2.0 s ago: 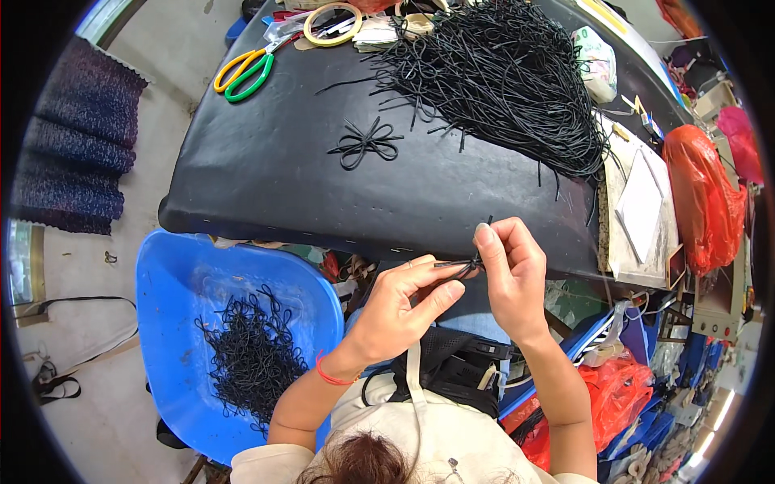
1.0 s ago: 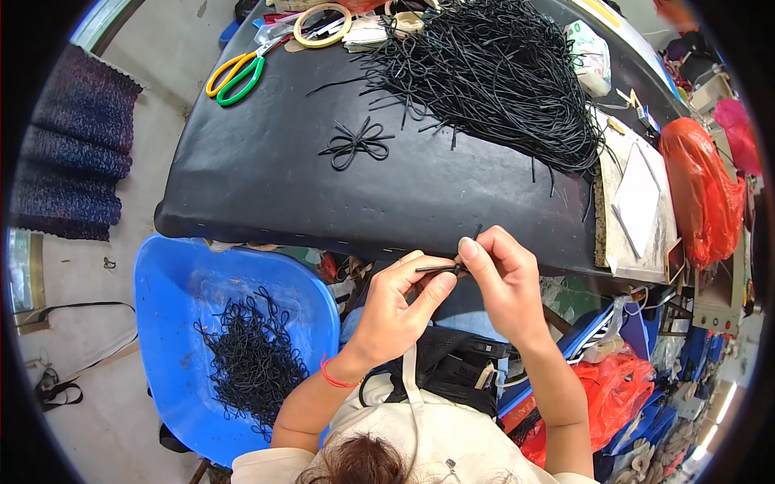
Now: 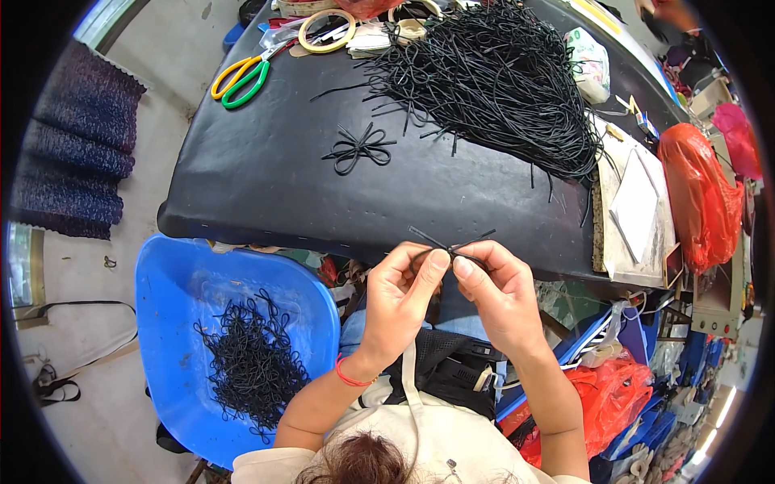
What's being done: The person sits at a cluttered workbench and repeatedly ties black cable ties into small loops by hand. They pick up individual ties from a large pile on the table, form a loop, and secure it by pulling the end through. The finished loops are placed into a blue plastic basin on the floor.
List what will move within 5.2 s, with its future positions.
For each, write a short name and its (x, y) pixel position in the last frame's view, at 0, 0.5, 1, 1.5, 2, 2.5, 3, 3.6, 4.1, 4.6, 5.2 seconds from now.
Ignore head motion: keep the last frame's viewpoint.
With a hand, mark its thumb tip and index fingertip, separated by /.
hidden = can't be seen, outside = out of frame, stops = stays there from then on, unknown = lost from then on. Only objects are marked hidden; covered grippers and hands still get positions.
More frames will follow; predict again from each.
black cord tied into a bow: (452, 250) (453, 254) (445, 252) (455, 260) (449, 247) (331, 151) (350, 151) stops
black cord tied into a bow: hidden hidden hidden hidden hidden hidden (465, 201) (444, 201) (433, 217) (447, 240) (455, 256)
left hand: (440, 254)/(446, 249) (452, 264)/(468, 260) (437, 254)/(452, 247) (449, 262)/(452, 257) (409, 226)/(441, 238) (337, 157)/(324, 142) (425, 205)/(432, 183) (438, 229)/(446, 222) (428, 229)/(441, 223) (440, 246)/(452, 242) (441, 268)/(452, 248)
right hand: (462, 262)/(453, 257) (466, 243)/(456, 238) (486, 223)/(457, 231) (460, 252)/(470, 260) (497, 223)/(462, 239) (498, 147)/(499, 136) (485, 210)/(479, 197) (471, 222)/(473, 206) (452, 241)/(452, 223) (465, 249)/(467, 237) (476, 250)/(474, 241)

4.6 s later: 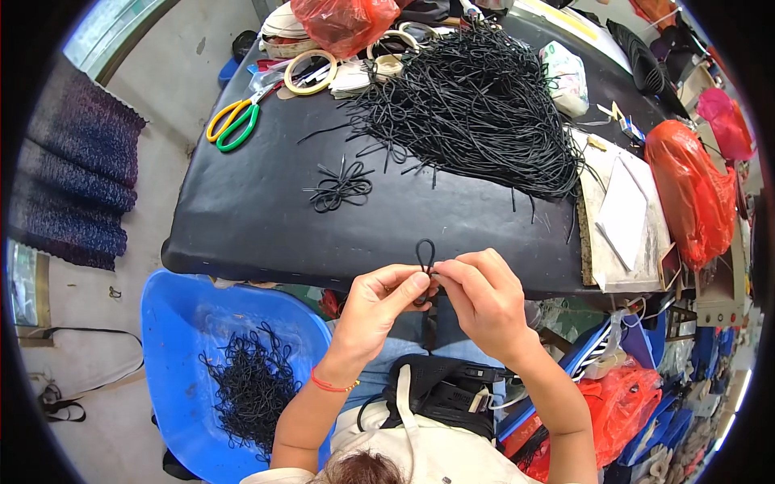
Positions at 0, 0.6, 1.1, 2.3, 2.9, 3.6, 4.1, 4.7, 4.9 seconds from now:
black cord tied into a bow: (427, 270) (437, 285) (424, 274) (444, 296) (446, 290) (438, 276) (425, 269) (444, 298) (438, 289)
left hand: (422, 276)/(434, 271) (423, 297)/(434, 277) (418, 285)/(423, 269) (439, 305)/(437, 292) (441, 301)/(448, 294) (432, 282)/(436, 280) (421, 268)/(434, 258) (435, 300)/(448, 298) (428, 290)/(439, 282)
right hand: (446, 278)/(446, 266) (457, 277)/(454, 269) (438, 311)/(425, 294) (449, 266)/(446, 280) (453, 265)/(458, 288) (450, 282)/(443, 276) (457, 283)/(450, 271) (451, 257)/(437, 280) (465, 244)/(443, 253)

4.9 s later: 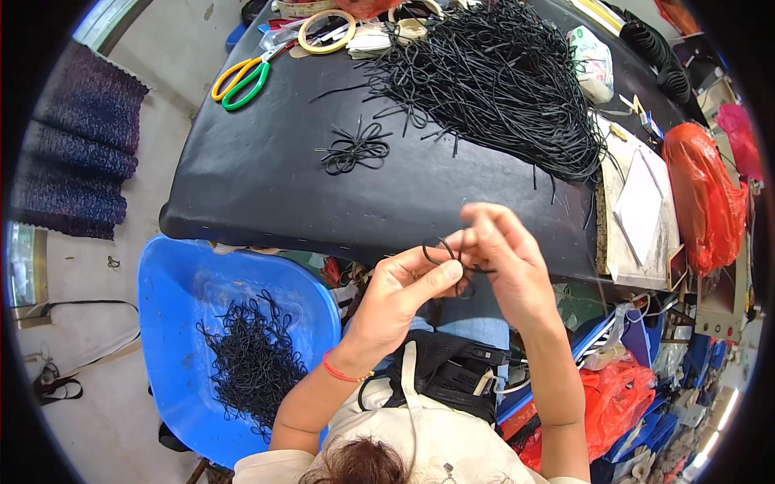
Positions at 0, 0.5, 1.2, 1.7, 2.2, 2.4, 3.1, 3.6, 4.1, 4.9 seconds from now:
black cord tied into a bow: (459, 264) (462, 261) (470, 277) (455, 259) (335, 164) (323, 150) stops
black cord tied into a bow: hidden hidden hidden hidden hidden hidden (463, 228) (443, 189) (419, 211) (455, 264)
left hand: (448, 265)/(459, 257) (455, 268)/(457, 263) (464, 287)/(466, 280) (447, 271)/(453, 266) (348, 171)/(328, 157) (343, 168)/(306, 143) (432, 232)/(444, 212) (435, 225)/(448, 224) (411, 215)/(428, 213) (440, 263)/(446, 258)
right hand: (490, 218)/(465, 226) (473, 266)/(468, 261) (479, 256)/(481, 275) (487, 247)/(476, 252) (501, 169)/(502, 163) (496, 147)/(497, 144) (482, 237)/(491, 228) (487, 202)/(491, 192) (454, 239)/(453, 222) (483, 249)/(481, 238)

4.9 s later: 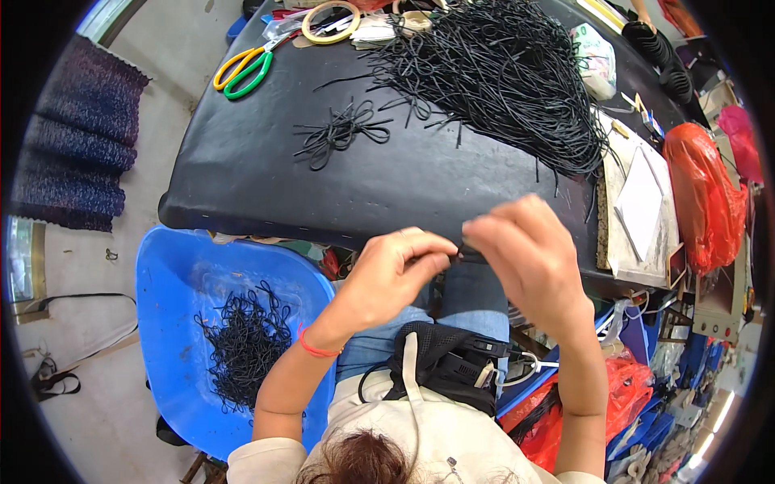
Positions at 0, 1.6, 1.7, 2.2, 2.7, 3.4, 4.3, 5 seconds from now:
black cord tied into a bow: (460, 254) (467, 270) (466, 260) (470, 260) (467, 261) (472, 269) (461, 245) (462, 246)
left hand: (444, 253)/(450, 249) (464, 286)/(458, 267) (459, 273)/(456, 270) (463, 278)/(462, 259) (460, 270)/(465, 254) (469, 285)/(465, 273) (449, 251)/(451, 257) (451, 251)/(454, 256)
right hand: (488, 239)/(487, 228) (465, 230)/(465, 241) (468, 226)/(468, 236) (474, 223)/(476, 239) (466, 242)/(461, 245) (469, 231)/(474, 250) (482, 233)/(477, 241) (467, 256)/(465, 249)

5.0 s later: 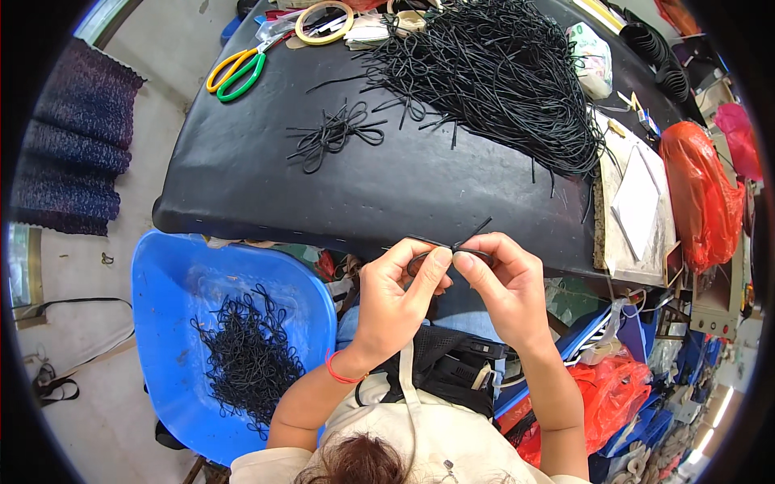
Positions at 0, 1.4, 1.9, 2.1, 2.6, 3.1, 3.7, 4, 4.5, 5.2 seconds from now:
black cord tied into a bow: (455, 248) (469, 250) (474, 265) (453, 236) (462, 237) (383, 181) (323, 137) stops
black cord tied into a bow: hidden hidden hidden hidden hidden hidden (459, 199) (460, 219) (426, 195) (431, 219)
left hand: (444, 253)/(448, 258) (466, 246)/(480, 247) (465, 258)/(475, 258) (441, 233)/(451, 225) (455, 245)/(459, 238) (381, 184)/(380, 183) (435, 200)/(432, 184) (426, 247)/(430, 243) (427, 206)/(433, 201) (429, 229)/(435, 224)
right hand: (460, 258)/(459, 251) (489, 222)/(471, 212) (487, 214)/(468, 239) (497, 222)/(481, 208) (475, 248)/(467, 238) (486, 192)/(482, 195) (485, 207)/(474, 193) (492, 214)/(487, 198) (447, 211)/(440, 191) (453, 229)/(453, 214)

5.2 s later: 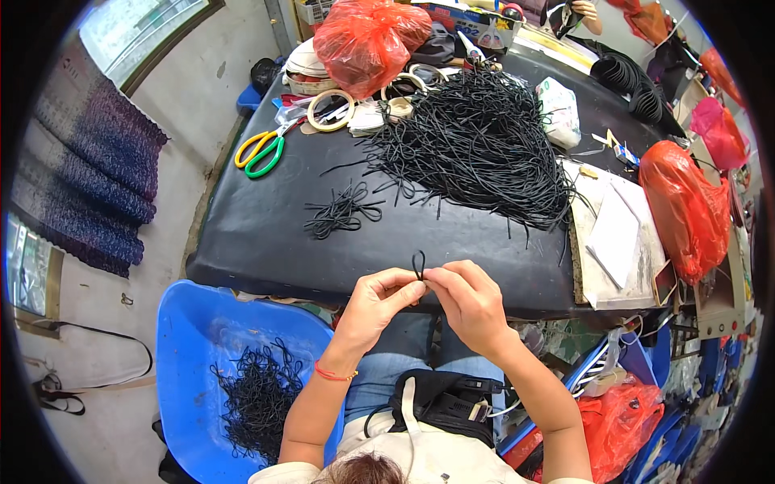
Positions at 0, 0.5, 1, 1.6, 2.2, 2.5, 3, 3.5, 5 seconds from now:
black cord tied into a bow: (420, 277) (435, 281) (424, 281) (423, 280) (428, 292) (432, 296) (431, 297) (435, 298) (430, 294)
left hand: (419, 284)/(425, 281) (421, 299)/(430, 284) (415, 284)/(423, 271) (415, 285)/(420, 270) (422, 298)/(424, 285) (428, 310)/(424, 281) (434, 308)/(438, 302) (432, 307)/(437, 302) (427, 290)/(442, 288)
right hand: (437, 283)/(435, 272) (451, 282)/(453, 274) (431, 300)/(421, 291) (427, 296)/(432, 298) (428, 283)/(440, 269) (434, 274)/(433, 278) (437, 276)/(434, 281) (435, 279)/(433, 291) (458, 287)/(454, 274)

